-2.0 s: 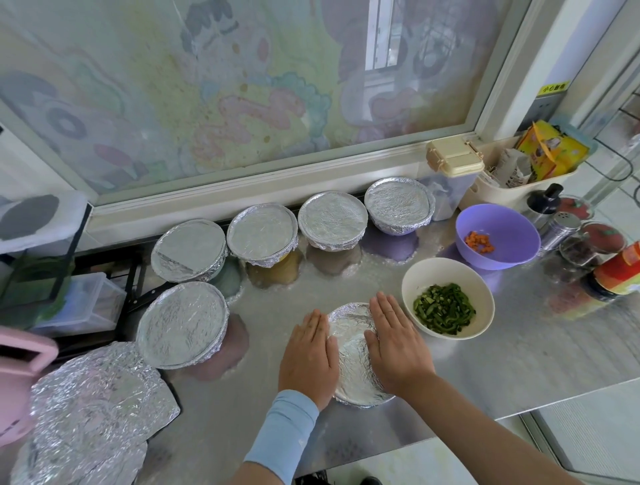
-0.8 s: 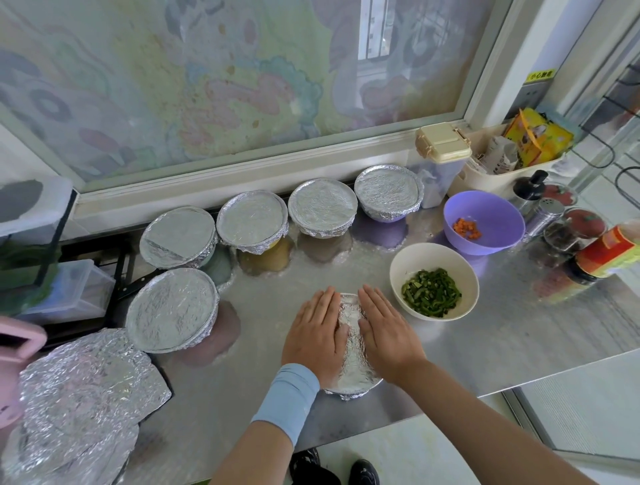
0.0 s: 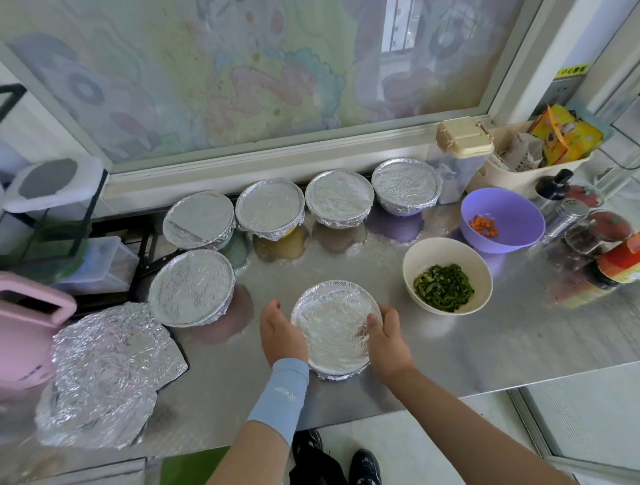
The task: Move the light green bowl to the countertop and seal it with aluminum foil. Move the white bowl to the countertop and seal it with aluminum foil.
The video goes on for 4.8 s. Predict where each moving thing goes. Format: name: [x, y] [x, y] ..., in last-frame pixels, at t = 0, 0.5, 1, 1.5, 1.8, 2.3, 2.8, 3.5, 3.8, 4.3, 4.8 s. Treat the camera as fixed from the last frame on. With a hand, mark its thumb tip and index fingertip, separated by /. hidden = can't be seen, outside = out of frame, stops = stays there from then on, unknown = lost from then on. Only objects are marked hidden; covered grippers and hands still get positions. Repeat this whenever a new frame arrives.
foil-covered light green bowl: [336, 328] [325, 317] [319, 315] [314, 312] [309, 309] [295, 287] [280, 267] [276, 264] stops
white bowl of chopped green peppers: [447, 277] [447, 277] [447, 277] [447, 277] [447, 277] [447, 277] [447, 277] [447, 277] [453, 276] [402, 293] [380, 286]
left hand: [275, 312]/[281, 300] [284, 294]/[295, 295] [281, 306]/[295, 299] [278, 319]/[293, 310] [260, 317]/[277, 318] [256, 304]/[268, 300] [252, 292]/[257, 294] [320, 239]/[326, 245] [378, 254]/[381, 262] [361, 279]/[364, 289] [302, 263]/[307, 272]
right hand: [371, 315]/[371, 308] [358, 299]/[358, 294] [347, 290]/[349, 274] [341, 290]/[341, 273] [345, 289]/[338, 289] [336, 288]/[320, 280] [315, 279]/[309, 261] [362, 235]/[347, 232] [414, 252]/[389, 251] [375, 260]/[371, 271] [310, 248]/[310, 258]

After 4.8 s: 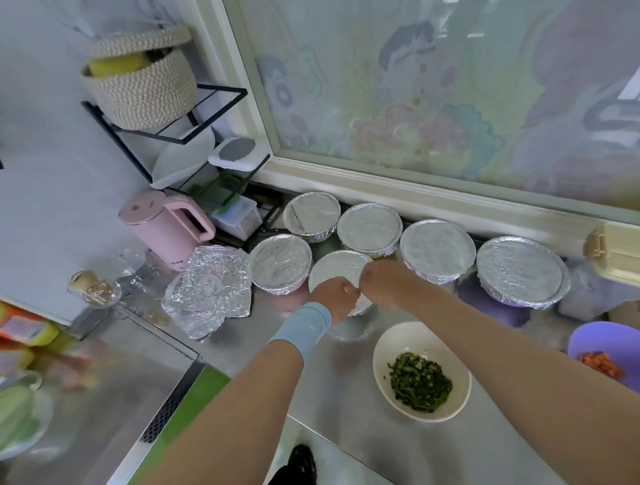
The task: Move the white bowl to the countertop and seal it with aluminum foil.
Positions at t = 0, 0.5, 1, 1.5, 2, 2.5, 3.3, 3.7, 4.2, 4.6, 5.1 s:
crinkled aluminum foil sheet: [213, 283] [213, 283] [202, 286] [202, 276] [304, 304] [401, 356] [427, 376] [427, 371] [425, 373] [416, 372] [428, 345]
left hand: [354, 291]/[355, 300] [211, 275]/[218, 277] [196, 295]/[200, 280] [184, 252]/[181, 234] [262, 262]/[258, 269] [353, 322]/[342, 298] [381, 332]/[388, 319] [428, 362]/[395, 322] [415, 361]/[398, 319] [383, 347]/[354, 329] [376, 318]/[372, 279]
right hand: [368, 282]/[366, 290] [233, 275]/[231, 282] [216, 288]/[219, 287] [221, 260]/[206, 257] [326, 272]/[333, 253] [432, 324]/[435, 315] [462, 359]/[454, 329] [460, 356]/[451, 309] [450, 339]/[443, 318] [456, 339]/[468, 320] [452, 323]/[447, 315]

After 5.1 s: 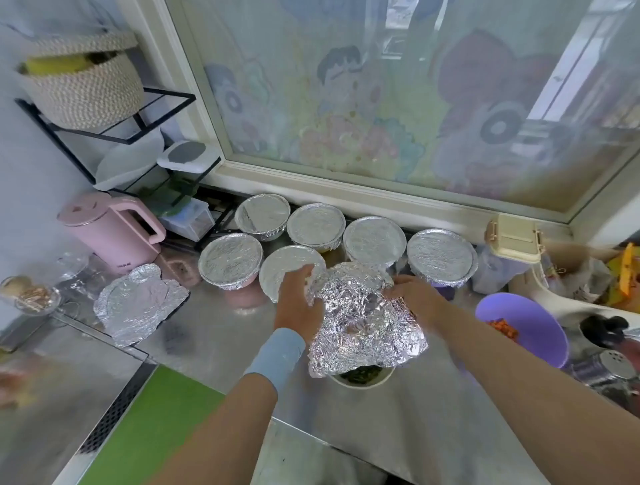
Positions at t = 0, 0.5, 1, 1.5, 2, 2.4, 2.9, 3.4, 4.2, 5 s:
white bowl of chopped green peppers: [362, 376] [362, 376] [362, 376] [362, 376] [362, 376] [362, 376] [362, 376] [363, 342] [351, 337] [352, 337]
crinkled aluminum foil sheet: [362, 320] [365, 274] [359, 308] [360, 346] [365, 348] [367, 345] [367, 347] [360, 348] [351, 350] [353, 347]
left hand: [316, 299]/[312, 265] [339, 288]/[342, 290] [299, 312]/[319, 288] [323, 336]/[307, 306] [350, 333]/[347, 305] [360, 339]/[343, 307] [365, 343]/[349, 311] [350, 332]/[341, 308] [338, 325]/[336, 312] [360, 350]/[338, 318]
right hand: [379, 298]/[375, 292] [406, 274]/[393, 263] [393, 317]/[393, 302] [402, 344]/[393, 318] [394, 342]/[388, 317] [399, 335]/[399, 308] [405, 339]/[405, 323] [372, 329]/[379, 305] [355, 330]/[360, 305] [357, 331]/[367, 300]

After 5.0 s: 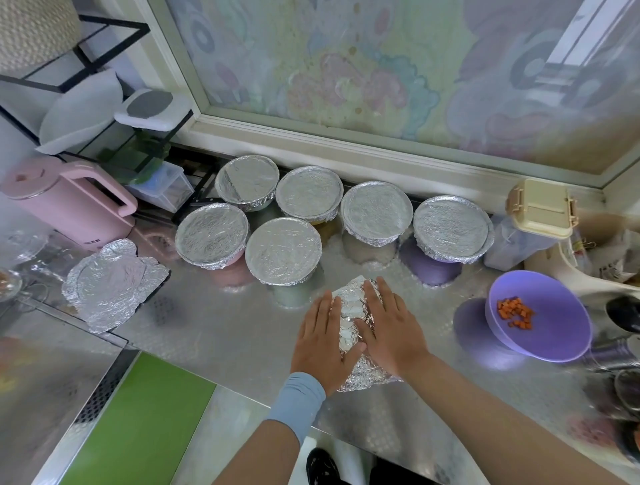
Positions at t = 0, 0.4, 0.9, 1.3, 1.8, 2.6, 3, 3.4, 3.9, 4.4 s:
white bowl of chopped green peppers: [353, 337] [355, 338] [357, 340] [359, 341] [356, 341] [354, 347] [353, 347] [355, 351] [354, 354] [357, 358]
crinkled aluminum foil sheet: [353, 335] [355, 335] [357, 335] [359, 336] [356, 336] [354, 346] [353, 347] [355, 351] [354, 354] [357, 357]
left hand: [360, 339]/[335, 301] [366, 343]/[336, 301] [365, 382]/[340, 296] [365, 383]/[339, 296] [348, 312]/[343, 286] [346, 296]/[350, 286] [343, 294]/[351, 285] [340, 294]/[346, 291] [343, 293]/[349, 281] [334, 302]/[346, 284]
right hand: [357, 317]/[368, 281] [364, 329]/[371, 294] [363, 351]/[373, 304] [367, 356]/[380, 303] [379, 324]/[399, 297] [374, 306]/[370, 285] [366, 303]/[359, 287] [366, 300]/[355, 290] [363, 304]/[355, 289] [373, 308]/[362, 297]

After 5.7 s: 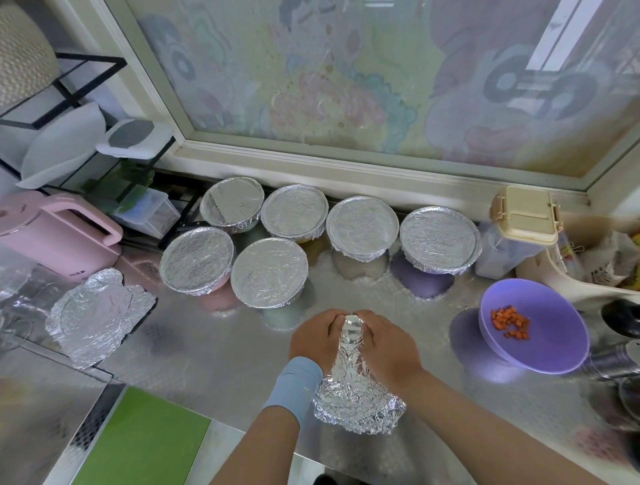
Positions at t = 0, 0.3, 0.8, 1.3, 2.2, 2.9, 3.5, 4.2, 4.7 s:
white bowl of chopped green peppers: [354, 375] [355, 376] [356, 378] [359, 373] [365, 371] [365, 371] [373, 370] [374, 380] [369, 375]
crinkled aluminum foil sheet: [354, 377] [355, 378] [356, 380] [359, 373] [365, 371] [365, 371] [375, 370] [374, 380] [369, 375]
left hand: [340, 314]/[348, 313] [334, 316]/[340, 320] [346, 316]/[352, 318] [333, 323]/[343, 302] [342, 323]/[357, 309] [346, 316]/[349, 335] [349, 318]/[357, 315] [353, 321]/[357, 332] [334, 329]/[347, 314]
right hand: [368, 326]/[355, 313] [365, 323]/[360, 310] [368, 328]/[358, 318] [374, 327]/[365, 312] [377, 330]/[366, 316] [374, 327]/[369, 306] [371, 311]/[372, 321] [377, 323]/[369, 327] [393, 344]/[388, 328]

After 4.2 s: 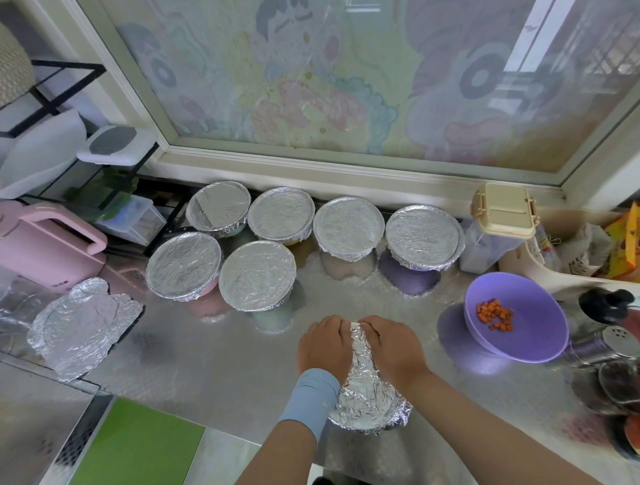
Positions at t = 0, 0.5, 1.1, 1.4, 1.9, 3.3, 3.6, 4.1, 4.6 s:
white bowl of chopped green peppers: [364, 377] [359, 373] [363, 379] [365, 381] [363, 383] [356, 385] [354, 383] [355, 383] [339, 368]
crinkled aluminum foil sheet: [364, 377] [359, 373] [363, 379] [365, 381] [363, 383] [356, 385] [354, 383] [355, 383] [339, 368]
left hand: [342, 320]/[346, 330] [323, 328]/[335, 313] [346, 322]/[348, 310] [350, 327]/[357, 325] [337, 334]/[352, 314] [329, 331]/[338, 331] [333, 335]/[345, 319] [327, 329]/[336, 328] [308, 322]/[318, 327]
right hand: [365, 321]/[358, 325] [381, 341]/[377, 326] [372, 328]/[363, 317] [383, 336]/[375, 328] [367, 329]/[366, 322] [368, 334]/[359, 328] [358, 331]/[348, 322] [357, 325]/[348, 320] [351, 324]/[342, 308]

